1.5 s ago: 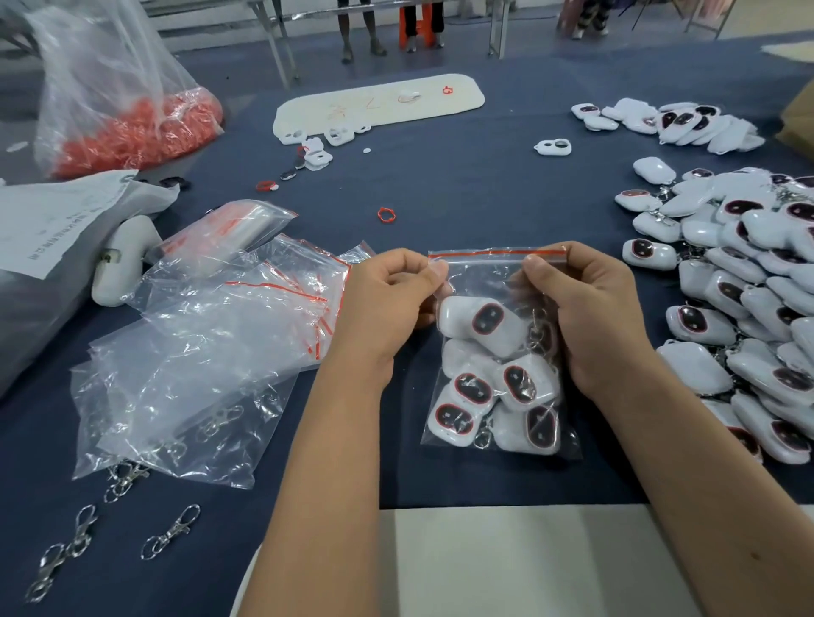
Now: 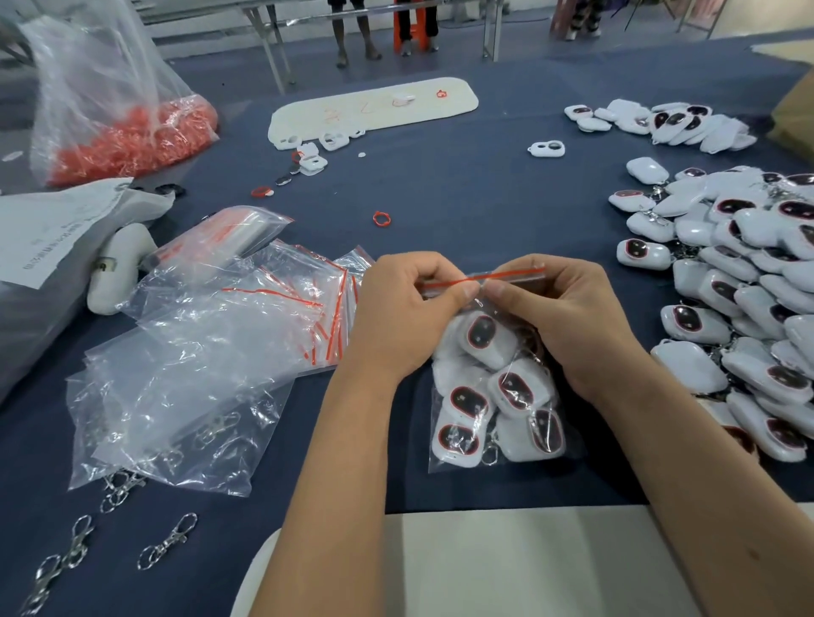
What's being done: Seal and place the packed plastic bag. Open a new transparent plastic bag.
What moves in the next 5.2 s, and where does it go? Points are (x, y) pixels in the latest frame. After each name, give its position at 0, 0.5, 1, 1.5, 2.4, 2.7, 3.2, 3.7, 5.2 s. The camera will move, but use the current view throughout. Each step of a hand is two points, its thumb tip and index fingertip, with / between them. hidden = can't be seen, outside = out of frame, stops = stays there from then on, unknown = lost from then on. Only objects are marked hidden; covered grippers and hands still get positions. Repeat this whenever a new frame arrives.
clear zip bag packed with white remotes: (496, 375) (496, 378) (479, 337) (460, 257) (328, 211) stops
transparent zip bag with red strip: (312, 303) (312, 303) (312, 303) (312, 303) (325, 283) (278, 249) (458, 292) (413, 293) (425, 271)
left hand: (468, 288)/(467, 296) (462, 290)/(464, 298) (419, 238)/(404, 232) (339, 214)/(355, 239) (230, 278)/(207, 267) (254, 255)/(236, 239) (385, 283)/(375, 228) (499, 274)/(492, 298) (451, 285)/(447, 265)
right hand: (489, 289)/(487, 288) (486, 285)/(484, 290) (475, 290)/(470, 287) (457, 252)/(460, 260) (323, 315)/(324, 319) (325, 272)/(341, 298) (525, 275)/(506, 284) (492, 297)/(505, 321) (517, 284)/(511, 293)

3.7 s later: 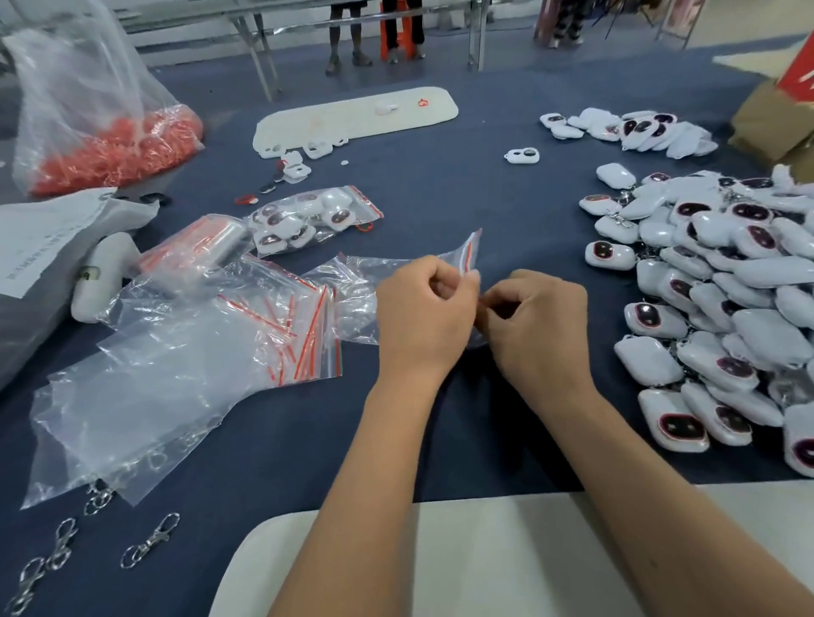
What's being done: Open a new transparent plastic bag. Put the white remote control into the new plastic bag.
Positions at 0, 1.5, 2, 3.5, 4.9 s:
transparent zip bag with red strip: (388, 295) (398, 274) (373, 304) (400, 287) (370, 284)
white keychain remote control: (610, 256) (610, 256) (610, 256) (618, 248) (458, 286)
left hand: (471, 277)/(464, 299) (423, 287)/(418, 268) (470, 280)/(464, 277) (421, 297)/(373, 289) (446, 275)/(457, 269)
right hand: (465, 298)/(477, 321) (489, 286)/(483, 294) (485, 271)/(492, 313) (553, 274)/(562, 229) (472, 278)/(452, 263)

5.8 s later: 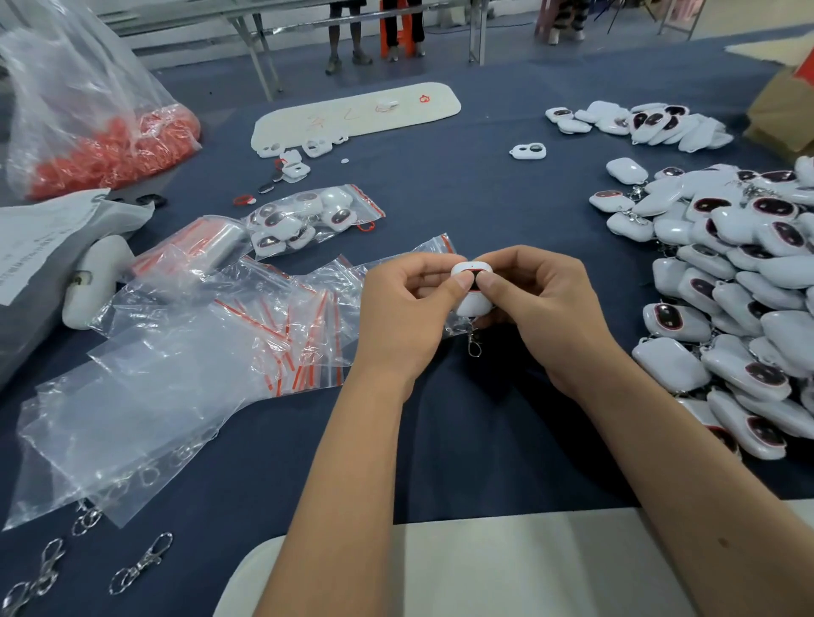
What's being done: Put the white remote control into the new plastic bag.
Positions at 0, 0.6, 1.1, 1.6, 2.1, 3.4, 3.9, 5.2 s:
transparent zip bag with red strip: (371, 290) (371, 290) (371, 290) (414, 307) (391, 310) (377, 291) (413, 292) (370, 302)
white keychain remote control: (472, 288) (471, 281) (472, 275) (493, 260) (511, 256) hidden hidden (368, 331)
white keychain remote control: (677, 321) (677, 321) (677, 321) (677, 321) (677, 321) (677, 321) hidden (511, 265)
left hand: (466, 278)/(469, 268) (463, 273)/(463, 261) (463, 268)/(460, 258) (406, 285)/(415, 292) (492, 292)/(435, 295) (456, 268)/(457, 281) (481, 255)/(479, 275) (469, 274)/(470, 267)
right hand: (480, 276)/(469, 275) (478, 278)/(469, 265) (475, 290)/(468, 261) (490, 264)/(491, 246) (516, 257)/(528, 242) (466, 314)/(458, 317) (581, 259)/(597, 249) (490, 276)/(505, 235)

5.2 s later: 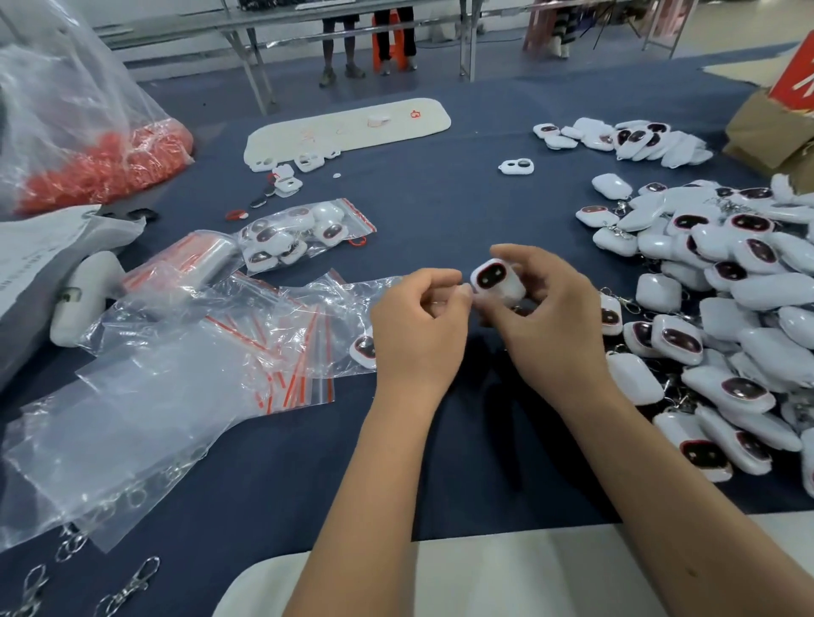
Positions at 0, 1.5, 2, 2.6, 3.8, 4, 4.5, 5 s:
white keychain remote control: (499, 282) (457, 301) (463, 303) (464, 302) (454, 276) (476, 261) (469, 296) hidden
left hand: (458, 289)/(460, 282) (445, 298)/(449, 288) (449, 300)/(455, 289) (450, 299)/(455, 288) (438, 278)/(437, 269) (430, 270)/(428, 277) (425, 311)/(427, 306) (450, 288)/(454, 284)
right hand: (479, 291)/(493, 251) (470, 295)/(455, 283) (474, 297)/(460, 291) (472, 296)/(461, 288) (456, 304)/(452, 283) (479, 284)/(475, 275) (489, 279)/(493, 283) (467, 307)/(459, 297)

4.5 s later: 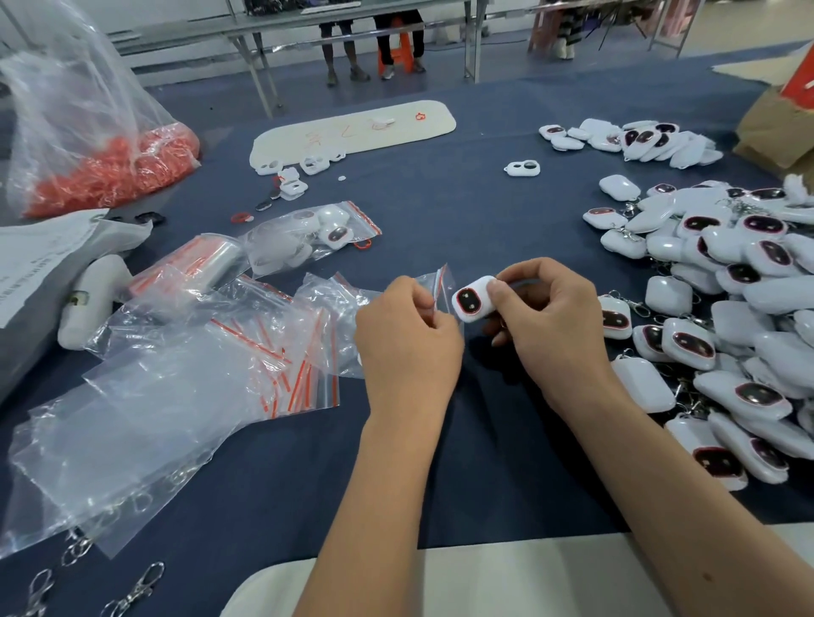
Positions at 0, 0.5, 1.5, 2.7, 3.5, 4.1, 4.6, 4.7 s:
white keychain remote control: (476, 299) hidden hidden (336, 330) stops
white keychain remote control: (613, 317) (613, 317) (613, 317) (533, 305) (466, 287) (460, 300) stops
left hand: (430, 314)/(433, 309) (456, 291)/(460, 287) (445, 283)/(449, 280) (455, 327)/(471, 317) (466, 291)/(455, 306) (443, 292)/(453, 303) stops
right hand: (496, 283)/(499, 286) (473, 310)/(465, 300) (465, 301)/(451, 290) (529, 309)/(538, 284) (487, 291)/(485, 272) (479, 299)/(471, 284) stops

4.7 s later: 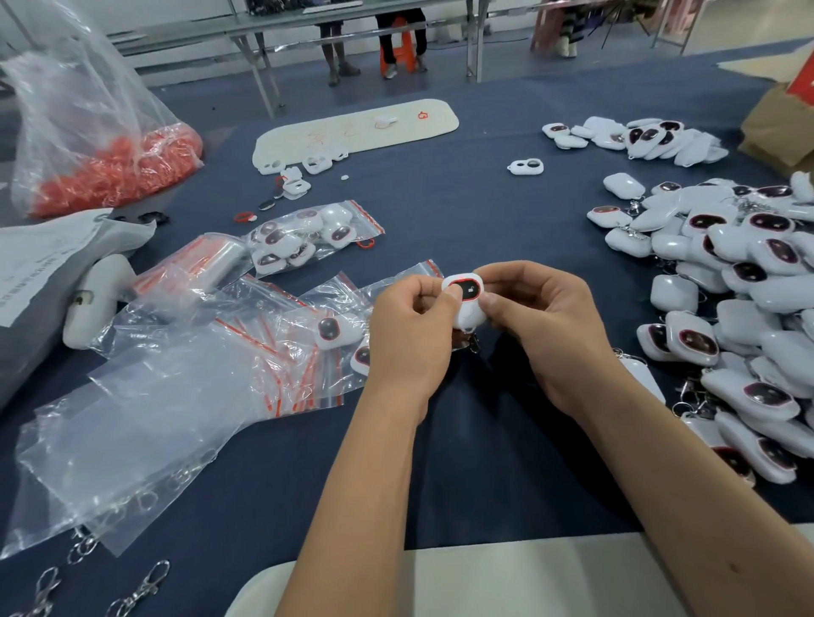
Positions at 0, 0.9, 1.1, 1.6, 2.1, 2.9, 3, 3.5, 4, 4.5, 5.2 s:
transparent zip bag with red strip: (362, 324) (362, 324) (362, 324) (362, 324) (373, 323) (371, 329) (371, 329) (387, 325) (387, 324) (404, 325) (404, 325)
white keychain remote control: (362, 356) (362, 356) (362, 356) (362, 356) (362, 356) (362, 356) (362, 356) (376, 357) (376, 360) (399, 354) (399, 354)
white keychain remote control: (338, 329) (338, 329) (338, 329) (338, 329) (338, 329) (338, 329) (338, 329) (364, 322) (351, 323) stops
white keychain remote control: (464, 300) (479, 297) (479, 295) (472, 282) (487, 275) (475, 291) (475, 292) (452, 301) (430, 309) (409, 317) (409, 317)
left hand: (448, 289)/(455, 299) (466, 286)/(470, 291) (467, 286)/(471, 290) (457, 278)/(460, 282) (446, 281)/(443, 294) (440, 308)/(446, 318) (446, 304)/(446, 320) (470, 297)/(472, 311) (470, 285)/(473, 295) (534, 352)/(558, 332) (596, 379)/(605, 356)
right hand: (483, 298)/(474, 282) (484, 290)/(476, 286) (485, 289)/(476, 285) (476, 302)/(471, 292) (490, 290)/(486, 285) (489, 292)/(480, 278) (489, 294)/(476, 284) (488, 287)/(476, 284) (482, 310)/(458, 321) (621, 259)/(616, 238) (674, 239)/(671, 221)

